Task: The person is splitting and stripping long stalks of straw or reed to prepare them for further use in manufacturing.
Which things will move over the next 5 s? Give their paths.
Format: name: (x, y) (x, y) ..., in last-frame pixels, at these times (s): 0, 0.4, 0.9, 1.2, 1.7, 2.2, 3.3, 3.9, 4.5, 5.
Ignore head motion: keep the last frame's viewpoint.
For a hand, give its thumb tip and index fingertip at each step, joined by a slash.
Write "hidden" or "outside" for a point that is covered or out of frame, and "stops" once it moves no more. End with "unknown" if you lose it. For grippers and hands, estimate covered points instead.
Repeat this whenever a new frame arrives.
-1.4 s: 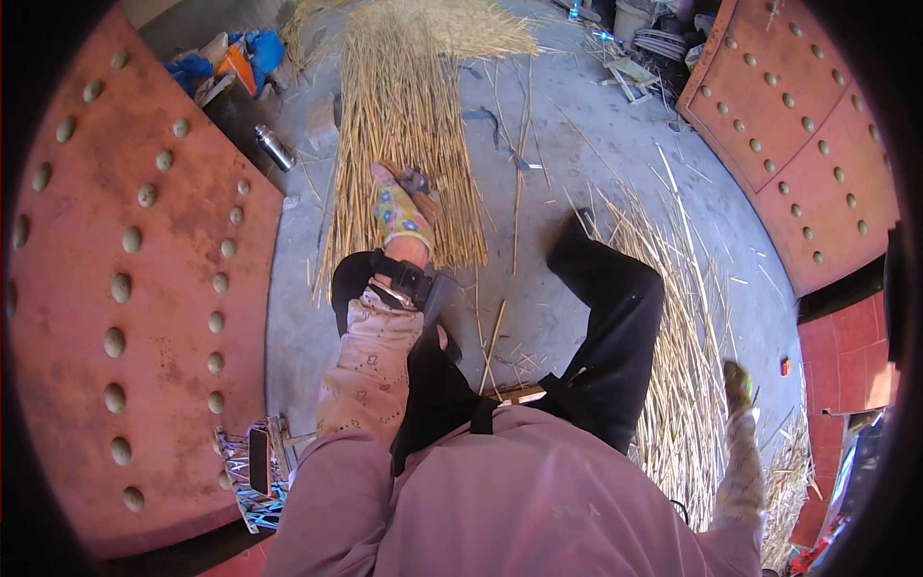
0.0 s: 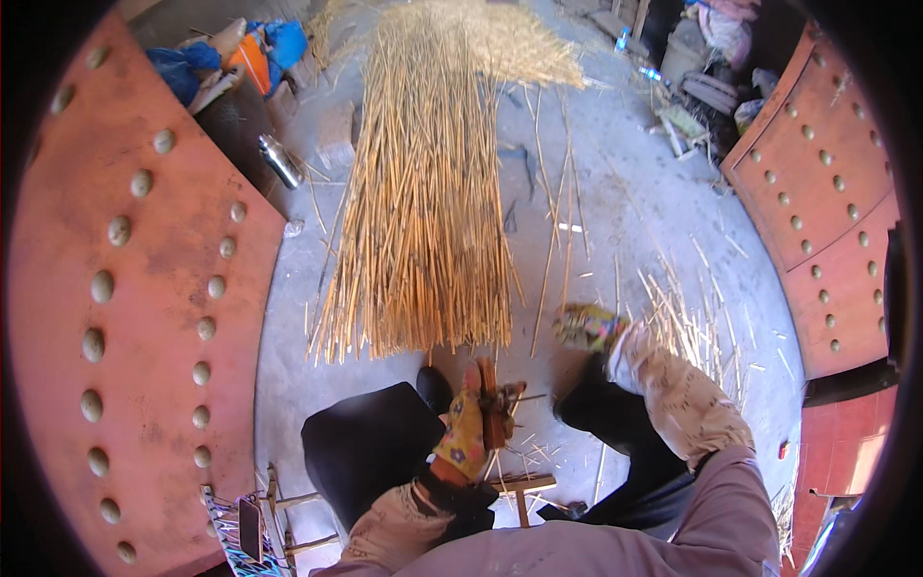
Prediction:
wooden reed splitting tool: (495, 407) (549, 481) (554, 528) (559, 538) (570, 533) (585, 505) (581, 382) (576, 415) (391, 282) (382, 300)
long reed stalk: (567, 238) (624, 271) (700, 374) (701, 379) (708, 370) (642, 384) (573, 385) (583, 435) (633, 507) hidden
left hand: (474, 367)/(515, 390) (550, 482)/(560, 465) (568, 494)/(583, 507) (573, 510)/(577, 524) (589, 491)/(590, 517) (605, 466)/(602, 491) (553, 343)/(582, 359) (537, 356)/(563, 364) (375, 246)/(396, 266) (355, 264)/(383, 265)
right hand: (564, 321)/(556, 317) (564, 468)/(543, 458) (745, 249)/(740, 251) (744, 267)/(730, 265) (743, 264)/(732, 259) (669, 313)/(654, 331) (635, 523)/(610, 530) (616, 517)/(595, 525) outside/(680, 575) (664, 495)/(677, 479)

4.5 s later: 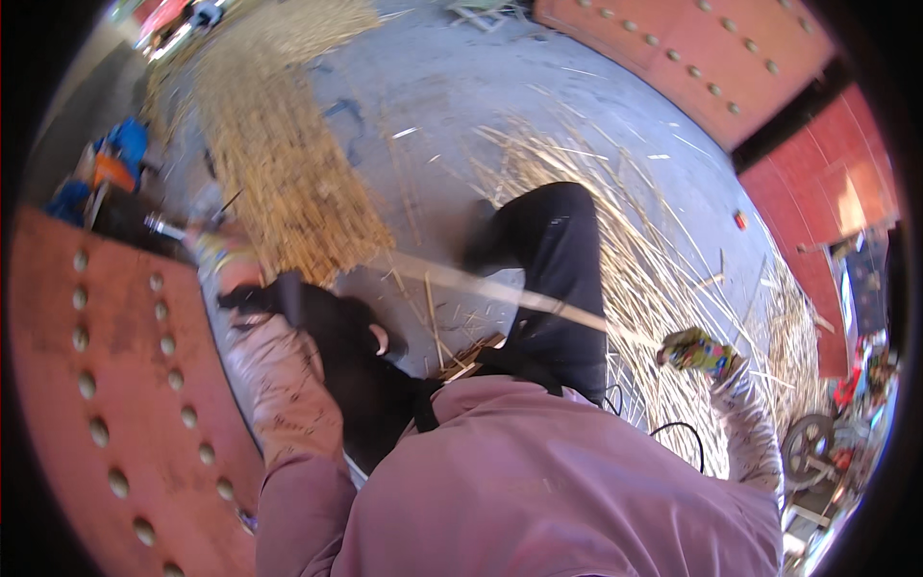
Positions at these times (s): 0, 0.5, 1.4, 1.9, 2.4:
wooden reed splitting tool: (224, 228) (242, 254) (265, 248) (285, 286) (282, 271)
left hand: (204, 213)/(220, 216) (212, 240)/(229, 231) (236, 247)/(243, 247) (246, 265)/(275, 267) (253, 261)/(292, 261)
right hand: (702, 348)/(668, 354) (580, 281)/(587, 262) (575, 314)/(557, 313) (387, 235)/(386, 240) (380, 239)/(380, 242)

